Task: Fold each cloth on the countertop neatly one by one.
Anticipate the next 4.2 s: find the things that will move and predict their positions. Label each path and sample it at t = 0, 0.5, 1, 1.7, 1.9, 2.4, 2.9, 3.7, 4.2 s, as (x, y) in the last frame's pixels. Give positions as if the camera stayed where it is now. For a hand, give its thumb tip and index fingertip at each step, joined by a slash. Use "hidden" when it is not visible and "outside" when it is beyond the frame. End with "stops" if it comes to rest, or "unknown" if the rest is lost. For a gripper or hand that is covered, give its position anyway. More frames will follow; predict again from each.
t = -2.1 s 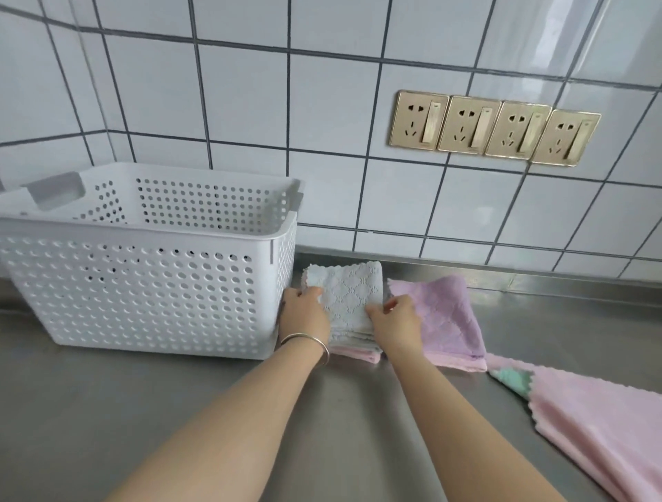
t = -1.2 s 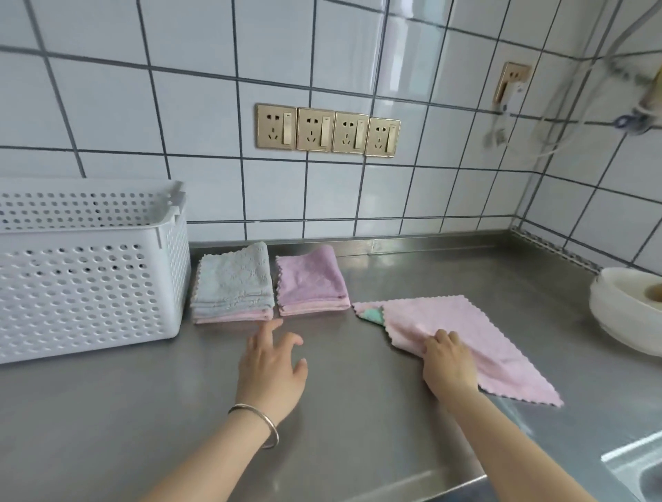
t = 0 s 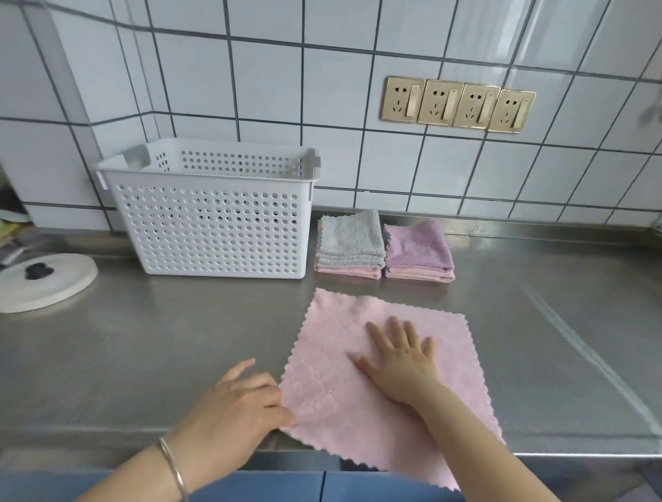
green and pink two-sided cloth: (383, 378) (356, 365) (356, 352) (354, 351) (350, 347) (344, 348) (347, 350) (330, 342) (301, 346)
left hand: (254, 442)/(282, 442) (267, 402)/(297, 391) (278, 365)/(279, 376) (276, 319)/(266, 324) (275, 318)/(263, 320) (272, 315)/(260, 302) (360, 343)/(345, 308) (359, 296)/(349, 313) (287, 313)/(284, 306)
right hand: (350, 350)/(369, 320) (322, 362)/(324, 333) (437, 400)/(404, 399) (422, 325)/(429, 341) (419, 321)/(430, 337) (420, 320)/(427, 331) (424, 348)/(449, 344) (356, 355)/(340, 340) (353, 380)/(328, 337)

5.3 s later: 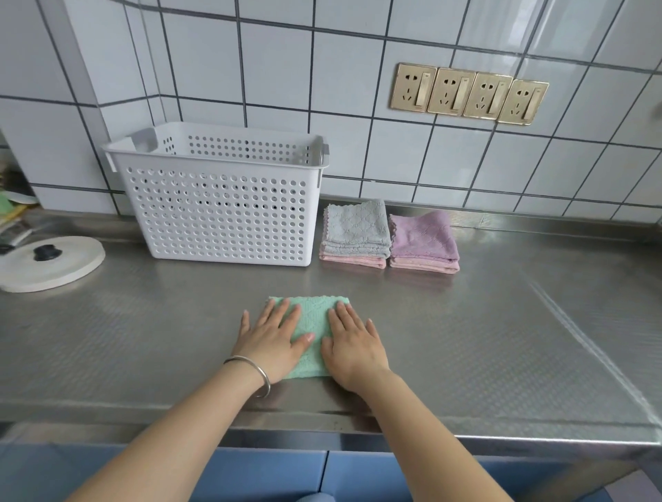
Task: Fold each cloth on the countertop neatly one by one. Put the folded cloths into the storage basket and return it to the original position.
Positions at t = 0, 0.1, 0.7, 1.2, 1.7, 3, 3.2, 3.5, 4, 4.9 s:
green and pink two-sided cloth: (308, 336) (306, 339) (346, 317) (428, 219) (425, 231) (429, 252) (434, 263) (448, 226) (337, 60) (217, 214)
stack of folded purple cloths: (423, 242) (423, 242) (423, 242) (423, 242) (423, 242) (439, 266) (446, 281) (457, 248) (353, 241) (208, 230)
left hand: (310, 331)/(297, 301) (298, 329)/(276, 305) (320, 299)/(306, 278) (409, 212)/(407, 201) (406, 227)/(403, 218) (416, 246)/(387, 231) (427, 257)/(410, 262) (438, 216)/(420, 228) (296, 25)/(283, 51) (193, 197)/(183, 202)
right hand: (325, 334)/(331, 306) (327, 335)/(333, 307) (377, 310)/(385, 326) (450, 219)/(451, 228) (449, 229)/(453, 240) (438, 236)/(440, 261) (444, 243)/(447, 270) (463, 206)/(454, 232) (356, 47)/(346, 75) (230, 203)/(234, 219)

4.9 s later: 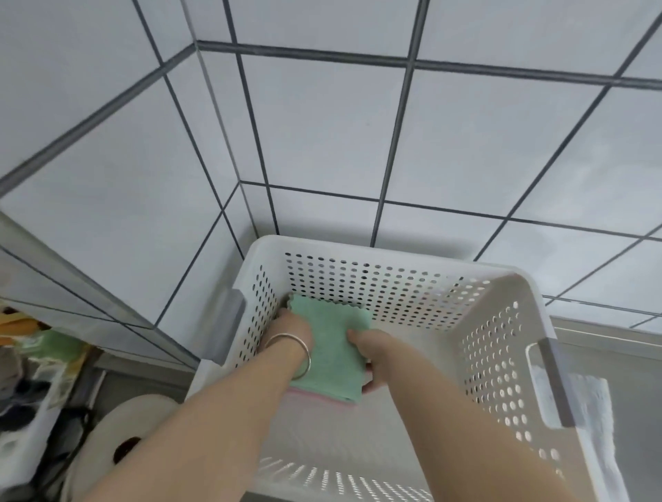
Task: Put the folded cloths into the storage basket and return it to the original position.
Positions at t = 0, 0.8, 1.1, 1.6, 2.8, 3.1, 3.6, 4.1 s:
stack of folded purple cloths: (321, 396) (316, 398) (318, 409) (321, 399) (336, 367) (339, 360) stops
stack of folded gray cloths: (597, 430) (597, 430) (597, 430) (597, 430) (597, 430) (597, 430) (551, 431) (568, 437)
left hand: (295, 323)/(280, 316) (281, 323)/(281, 305) (281, 331)/(280, 313) (284, 328)/(282, 308) (471, 315)/(454, 298) outside (539, 414)/(481, 384) (555, 412)/(503, 409)
right hand: (345, 332)/(348, 345) (347, 343)/(352, 346) (351, 355)/(353, 357) (346, 346)/(361, 357) (474, 302)/(461, 281) outside (585, 424)/(583, 423) (599, 433)/(591, 445)

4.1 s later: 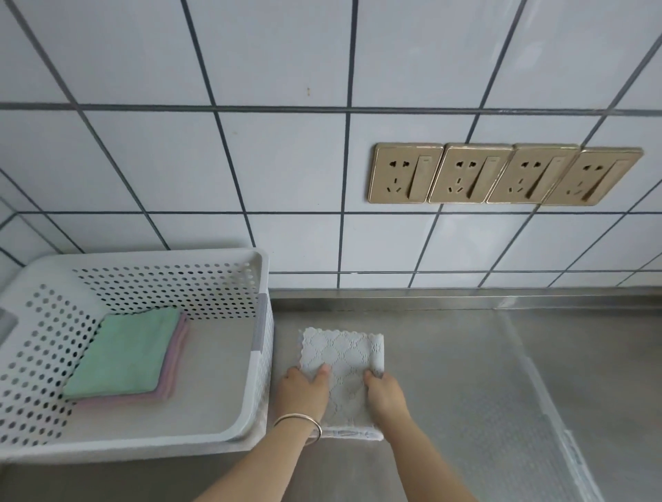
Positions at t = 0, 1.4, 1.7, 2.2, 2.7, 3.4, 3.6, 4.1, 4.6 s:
stack of folded gray cloths: (342, 381) (215, 349) (197, 350) (193, 350) (203, 346) (196, 339) (194, 340) (196, 353) (146, 347)
left hand: (325, 361)/(301, 371) (177, 352)/(183, 349) (157, 322)/(164, 322) (186, 384)/(191, 320) (201, 384)/(206, 321) (171, 365)/(182, 353) (168, 365)/(181, 356) (188, 382)/(204, 331) (50, 277)/(43, 252)
right hand: (367, 372)/(362, 383) (246, 334)/(255, 334) (238, 335)/(237, 337) (202, 375)/(211, 316) (196, 378)/(219, 316) (222, 357)/(225, 353) (227, 362)/(229, 357) (226, 357)/(230, 318) (178, 279)/(180, 264)

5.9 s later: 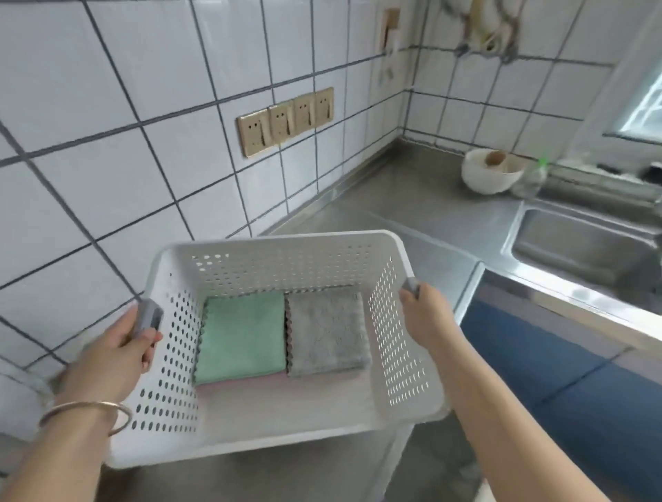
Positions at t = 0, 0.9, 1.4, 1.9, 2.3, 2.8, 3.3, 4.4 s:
white perforated storage basket: (281, 347) outside hidden hidden hidden hidden hidden hidden
left hand: (151, 328)/(160, 300) outside unknown

